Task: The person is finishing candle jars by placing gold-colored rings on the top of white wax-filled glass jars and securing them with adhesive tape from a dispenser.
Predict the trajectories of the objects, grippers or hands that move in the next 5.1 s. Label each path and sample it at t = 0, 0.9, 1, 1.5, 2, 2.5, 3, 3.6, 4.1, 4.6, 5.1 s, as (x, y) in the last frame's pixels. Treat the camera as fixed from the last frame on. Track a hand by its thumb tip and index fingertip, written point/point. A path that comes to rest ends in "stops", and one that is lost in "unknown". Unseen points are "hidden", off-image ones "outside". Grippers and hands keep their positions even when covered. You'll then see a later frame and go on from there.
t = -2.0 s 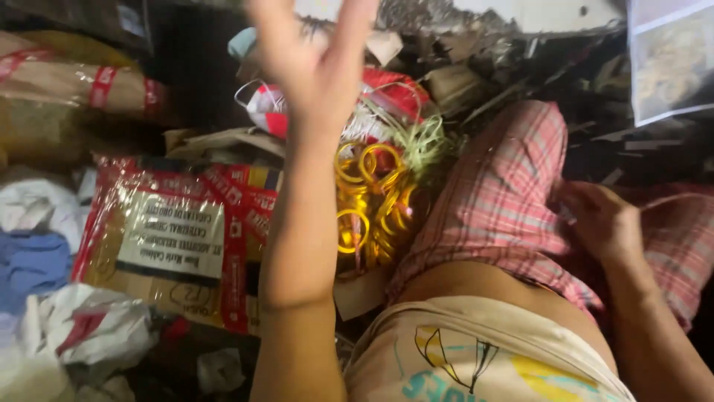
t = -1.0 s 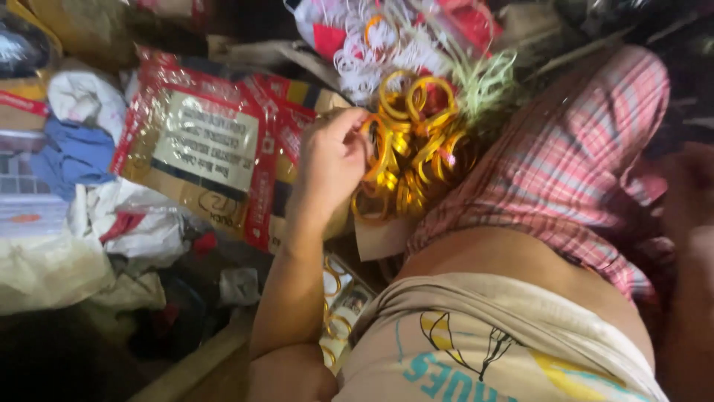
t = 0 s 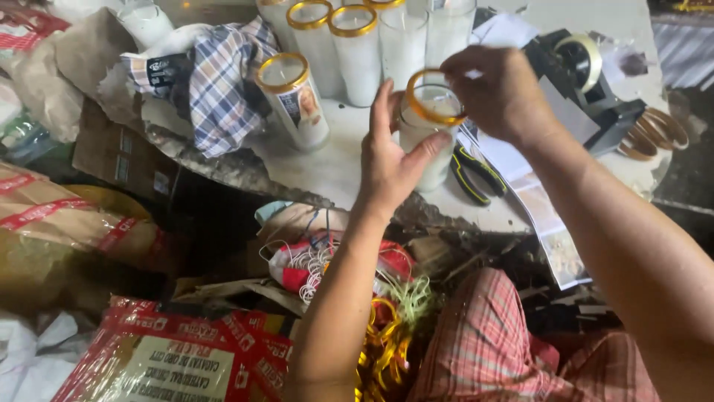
gold ring: (436, 97) (439, 98) (434, 102) (431, 109) (438, 108) (449, 101) (440, 117) (447, 115) stops
white wax glass candle jar: (430, 143) (429, 146) (427, 146) (429, 147) (436, 144) (443, 142) (438, 150) (444, 150) (442, 143) (444, 152) (448, 147)
left hand: (443, 137)/(383, 81) (445, 145)/(390, 87) (444, 145)/(382, 84) (443, 140)/(407, 90) (441, 138)/(418, 84) (461, 147)/(412, 84) (459, 147)/(408, 81) (458, 148)/(429, 91) (467, 148)/(420, 95) (458, 173)/(418, 102) (611, 266)/(605, 240)
right hand: (458, 73)/(444, 67) (449, 74)/(435, 76) (448, 72)/(436, 74) (457, 89)/(433, 88) (468, 88)/(445, 87) (458, 84)/(436, 82) (446, 84)/(433, 84) (454, 89)/(444, 91) (458, 133)/(465, 90) (474, 150)/(489, 100) (609, 141)/(642, 88)

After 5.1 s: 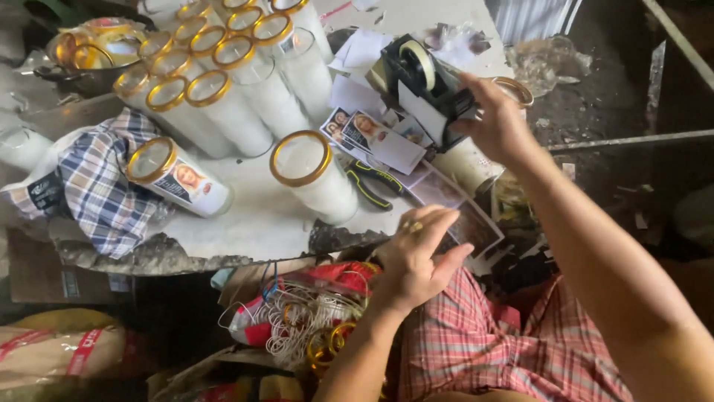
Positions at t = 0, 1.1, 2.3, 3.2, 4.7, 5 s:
gold ring: (300, 157) (300, 157) (307, 167) (290, 169) (286, 170) (292, 166)
white wax glass candle jar: (316, 179) (316, 179) (323, 191) (305, 189) (300, 185) (309, 186)
left hand: (463, 242)/(450, 223) (457, 118)/(465, 124) (271, 163)/(276, 158) (327, 185)/(267, 154) (338, 201)/(261, 161) (333, 188)/(263, 154)
right hand: (454, 126)/(457, 78) (568, 327)/(586, 318) (447, 178)/(447, 163) (396, 122)/(405, 106) (305, 206)/(299, 197) (354, 217)/(352, 219)

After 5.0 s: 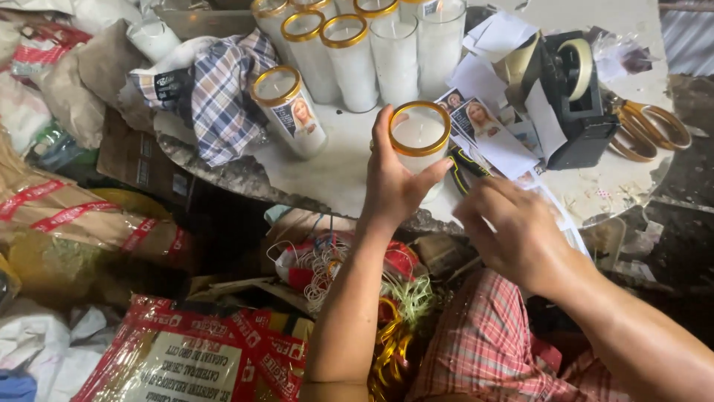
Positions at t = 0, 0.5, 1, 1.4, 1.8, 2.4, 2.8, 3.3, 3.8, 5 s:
gold ring: (419, 128) (419, 141) (419, 141) (420, 143) (419, 139) (426, 139) (433, 139) (433, 139) (433, 139) (426, 140)
white wax glass candle jar: (421, 154) (419, 166) (418, 166) (418, 169) (417, 166) (422, 160) (430, 165) stops
left hand: (447, 165)/(387, 107) (435, 184)/(396, 109) (433, 175)/(392, 112) (432, 172)/(392, 112) (438, 168)/(394, 108) (439, 177)/(407, 109) (569, 230)/(554, 182) (582, 130)/(608, 148) (605, 131)/(606, 140) (383, 132)/(389, 133)
right hand: (464, 203)/(461, 203) (447, 132)/(457, 112) (439, 145)/(435, 127) (449, 149)/(444, 123) (446, 151)/(444, 123) (460, 121)/(450, 107) (608, 89)/(601, 94) outside (628, 344)/(660, 349) (565, 194)/(570, 186)

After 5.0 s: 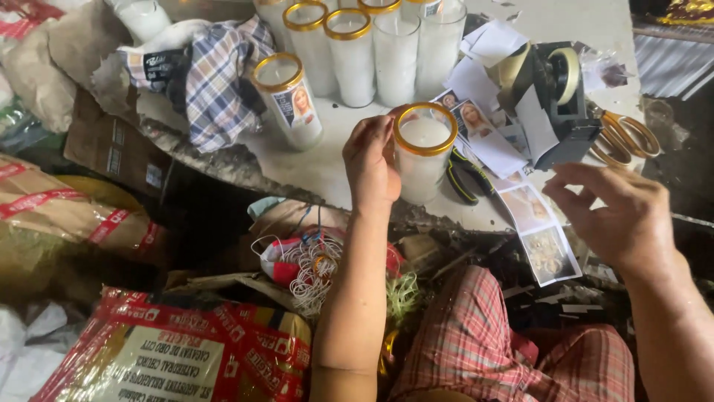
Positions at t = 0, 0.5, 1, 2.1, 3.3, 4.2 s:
gold ring: (425, 128) (418, 120) (427, 126) (402, 132) stops
white wax glass candle jar: (422, 156) (417, 145) (423, 151) (401, 158) stops
left hand: (384, 116)/(390, 119) (437, 159)/(378, 103) (443, 157)/(395, 106) (412, 187)/(404, 103) (422, 171)/(375, 106) (416, 198)/(374, 150)
right hand: (552, 184)/(557, 176) (488, 256)/(497, 242) (544, 115)/(545, 127) (427, 147)/(424, 139) (417, 143)/(412, 124) (486, 271)/(476, 226)

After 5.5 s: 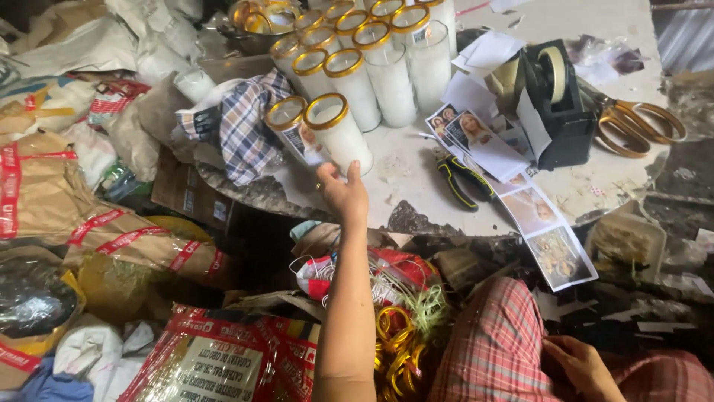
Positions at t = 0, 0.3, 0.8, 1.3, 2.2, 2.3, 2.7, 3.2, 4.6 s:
white wax glass candle jar: (392, 85) (392, 85) (397, 88) (414, 161) (398, 162) (399, 165) (401, 165) (673, 363) outside
black and yellow pliers: (463, 181) (463, 181) (463, 181) (463, 181) (452, 182) (458, 175) (661, 240) outside outside
left hand: (356, 165)/(334, 165) (385, 134)/(376, 137) (404, 98)/(390, 98) (421, 166)/(400, 158) (425, 198)/(365, 158) (426, 201)/(364, 157) (418, 194)/(376, 150) (659, 395)/(648, 304) outside
right hand: (544, 342)/(540, 341) (542, 340)/(538, 339) (543, 341)/(539, 342) (556, 341)/(555, 338) (438, 198)/(454, 175) (448, 186)/(457, 172) (633, 253)/(613, 224) outside outside

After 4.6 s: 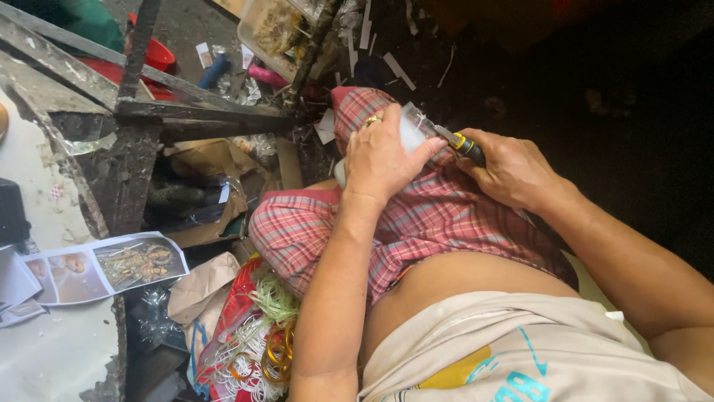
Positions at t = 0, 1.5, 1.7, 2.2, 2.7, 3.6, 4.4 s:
right hand: (460, 165)/(454, 136) (461, 166)/(462, 152) (458, 163)/(462, 147) (463, 169)/(461, 143) (464, 167)/(467, 147) (463, 170)/(460, 152) (457, 165)/(459, 146)

